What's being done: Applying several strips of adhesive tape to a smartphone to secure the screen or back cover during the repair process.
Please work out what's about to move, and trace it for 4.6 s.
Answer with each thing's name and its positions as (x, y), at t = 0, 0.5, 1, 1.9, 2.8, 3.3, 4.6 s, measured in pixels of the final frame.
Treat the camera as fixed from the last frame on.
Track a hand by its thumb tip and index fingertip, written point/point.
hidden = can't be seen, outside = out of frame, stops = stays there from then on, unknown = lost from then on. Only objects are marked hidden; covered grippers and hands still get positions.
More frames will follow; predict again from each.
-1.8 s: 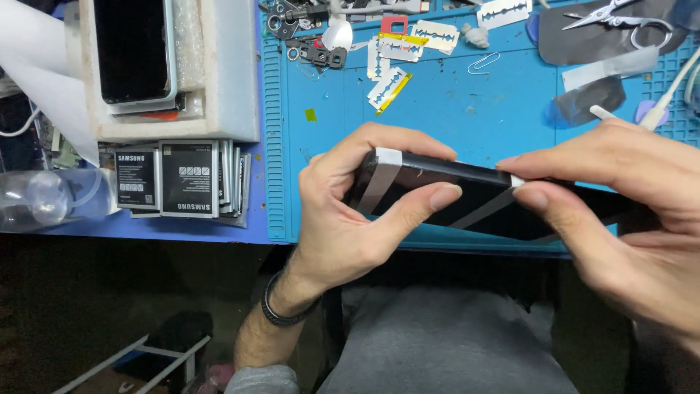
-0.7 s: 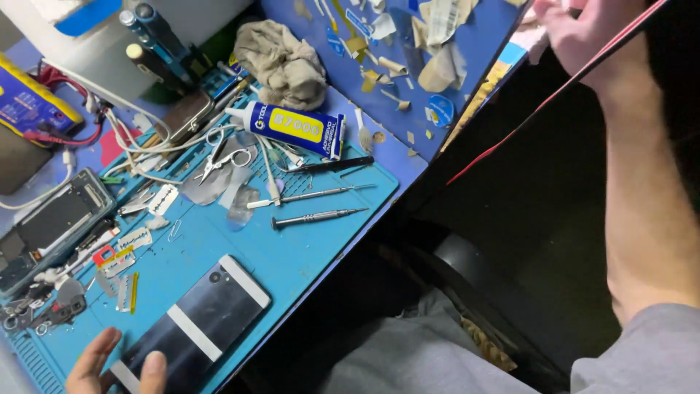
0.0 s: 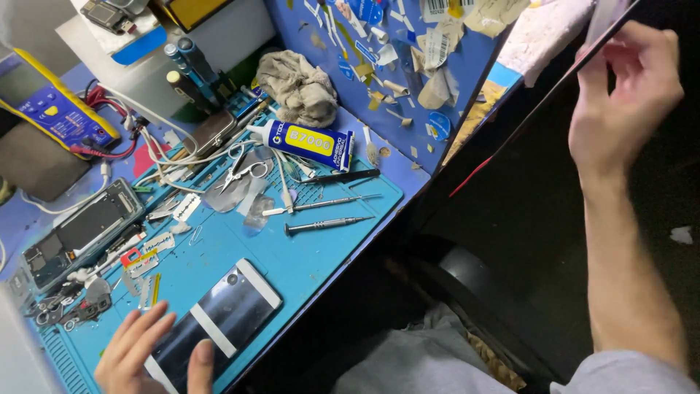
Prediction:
roll of white masking tape: (605, 24) (313, 257) (218, 270) (189, 262) (198, 256) (190, 266) (191, 261)
left hand: (209, 334)/(173, 309) (241, 332)/(228, 257) (159, 300)/(165, 241) (174, 314)/(161, 297) (179, 311)/(172, 314) (171, 331)/(163, 316) (181, 309)/(140, 287)
right hand: (584, 46)/(604, 34) (353, 307)/(345, 269) (275, 294)/(272, 260) (234, 311)/(229, 240) (243, 293)/(210, 262) (241, 302)/(208, 265) (238, 298)/(207, 254)

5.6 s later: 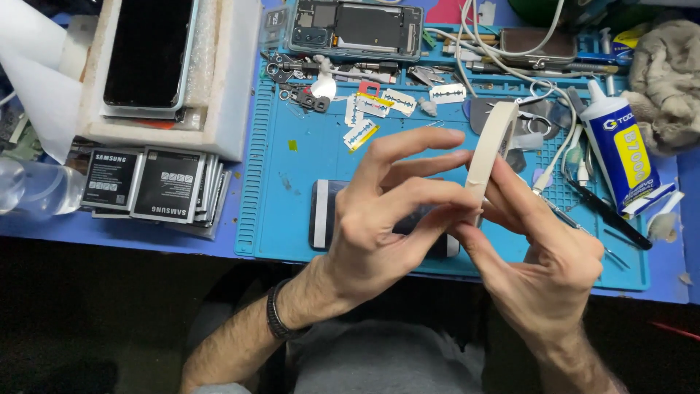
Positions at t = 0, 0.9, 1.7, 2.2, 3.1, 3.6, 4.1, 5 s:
black smartphone with tape bands: (385, 219) (385, 219) (385, 219) (398, 215) (414, 137) (432, 140) (433, 139) (422, 147)
roll of white masking tape: (491, 162) (467, 191) (554, 157) (565, 177) (509, 208) (482, 208) hidden hidden
strip of white masking tape: hidden hidden (537, 201) (611, 217) (549, 210) (447, 189) (434, 186) (457, 214)
left hand: (466, 199)/(476, 186) (461, 184)/(470, 174) (447, 191)/(463, 176) (386, 253)/(402, 191) (397, 136)/(405, 86) (424, 164)/(415, 122) (437, 187)/(405, 122) (422, 207)/(384, 123)
right hand: (453, 218)/(497, 161) (448, 234)/(518, 166) (556, 195)/(536, 173) (615, 212)/(569, 190) (556, 206)/(517, 204) (454, 189)/(465, 223) (450, 193)/(463, 223) (497, 215)/(489, 243)

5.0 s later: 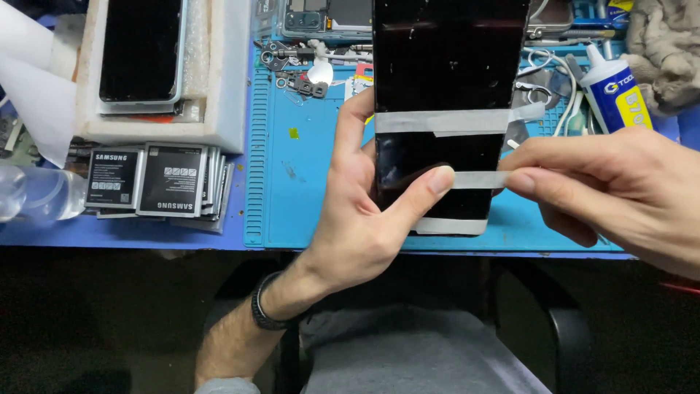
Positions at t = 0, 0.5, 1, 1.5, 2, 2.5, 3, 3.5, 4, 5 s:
black smartphone with tape bands: (443, 109) (462, 111) (463, 111) (459, 110) (420, 122) (419, 142) (419, 135) (427, 135) (433, 149) (488, 110)
strip of white masking tape: (478, 180) (485, 184) (473, 177) (475, 192) (478, 208) (462, 191) (480, 176) (489, 191) (479, 230) (492, 212)
left hand: (446, 171)/(400, 91) (451, 178)/(427, 84) (471, 172)/(460, 85) (475, 202)/(469, 56) (459, 223)/(468, 124) (458, 213)/(481, 144) (482, 181)/(477, 86) (487, 193)/(510, 135) (465, 232)/(492, 164) (504, 193)/(493, 67)
right hand: (516, 179)/(508, 208) (526, 186)/(511, 207) (487, 182)/(492, 201) (486, 203)/(486, 204) (521, 196)/(498, 211) (498, 159)/(492, 147) (507, 157)/(500, 149) (516, 183)/(506, 193) (509, 226)/(507, 247) (505, 186)/(493, 205)

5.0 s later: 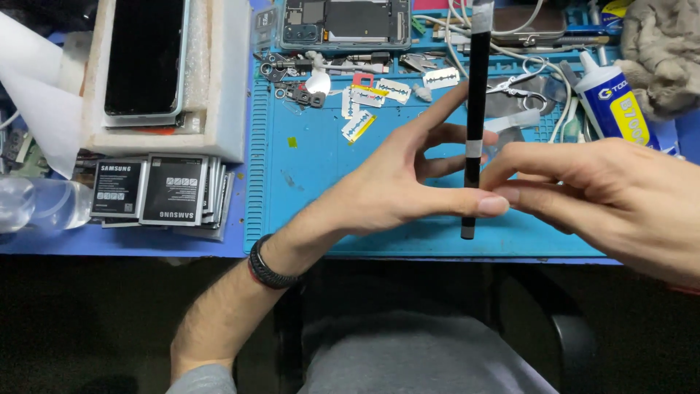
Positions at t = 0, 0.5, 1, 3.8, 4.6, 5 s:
black smartphone with tape bands: (476, 120) (444, 127) (418, 139) (401, 142) (409, 110) (407, 98)
strip of white masking tape: (485, 220) (491, 212) (474, 200) (428, 188) (442, 151) (434, 152)
left hand: (492, 202)/(484, 77) (478, 226)/(474, 89) (452, 240)/(464, 116) (466, 177)/(449, 161) (446, 137)/(443, 121) (458, 131)/(447, 120)
right hand: (499, 193)/(489, 211) (517, 210)/(491, 219) (517, 164)/(513, 179) unknown

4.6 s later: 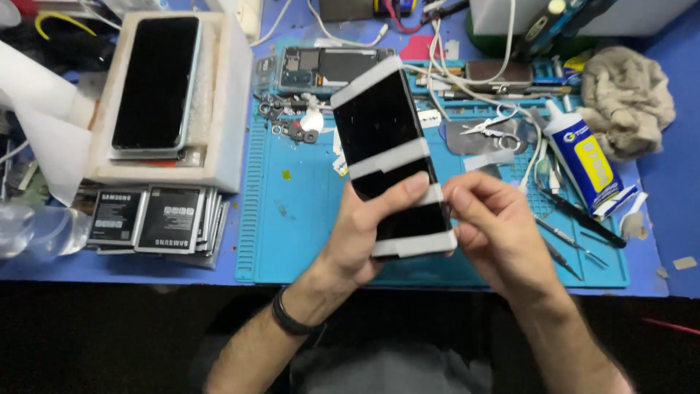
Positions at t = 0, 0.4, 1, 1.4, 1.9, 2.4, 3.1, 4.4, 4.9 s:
black smartphone with tape bands: (392, 160) (390, 149) (392, 153) (372, 183) (377, 209) (388, 209) (366, 187) (359, 180) (383, 197)
strip of white masking tape: (421, 197) (414, 197) (424, 199) (398, 225) (405, 251) (416, 251) (389, 225) (385, 218) (405, 239)
left hand: (424, 186)/(422, 170) (434, 181)/(425, 171) (429, 173)/(425, 162) (384, 150)/(364, 136) (388, 182)/(370, 166) (400, 181)/(384, 171) (360, 145)/(340, 119) (359, 142)/(353, 127) (381, 158)/(375, 140)
right hand: (455, 195)/(447, 200) (443, 195)/(455, 200) (454, 195)/(450, 189) (433, 218)/(430, 213) (422, 209)/(454, 241) (426, 202)/(458, 233) (433, 233)/(421, 211) (436, 234)/(431, 216) (435, 227)/(430, 219)

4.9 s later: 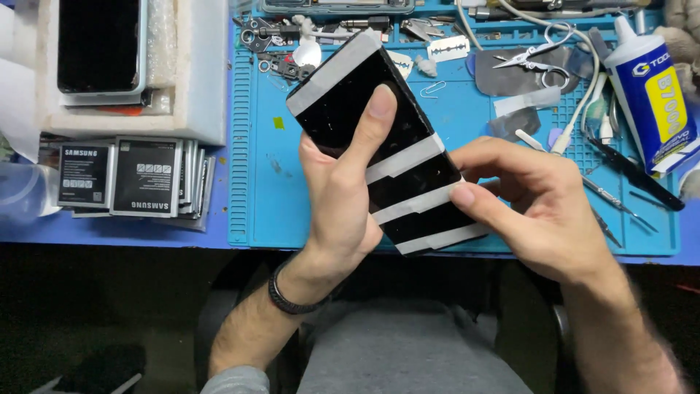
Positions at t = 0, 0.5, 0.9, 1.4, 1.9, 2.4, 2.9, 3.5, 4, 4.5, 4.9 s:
black smartphone with tape bands: (388, 151) (412, 178) (433, 208) (436, 211) (431, 207) (440, 213) (435, 211) (407, 191) (418, 197) (417, 201) (448, 217)
strip of white masking tape: (416, 204) (443, 227) (453, 258) (457, 260) (449, 257) (457, 265) (453, 260) (437, 239) (445, 248) (443, 250) (468, 271)
left hand: (387, 99)/(379, 72) (394, 93)/(392, 83) (427, 126)/(425, 116) (433, 131)/(430, 121) (426, 122)/(430, 117) (439, 131)/(442, 124) (429, 126)/(430, 121) (389, 105)/(391, 102) (402, 111)/(403, 109) (399, 110)/(402, 108) (430, 126)/(435, 129)
right hand: (454, 188)/(447, 178) (461, 182)/(456, 156) (452, 133)/(502, 187) (451, 122)/(493, 174) (452, 119)/(495, 173) (462, 122)/(502, 184) (457, 127)/(491, 176) (442, 153)/(460, 163) (444, 150)/(466, 161) (446, 160)/(461, 164) (466, 140)/(507, 176)

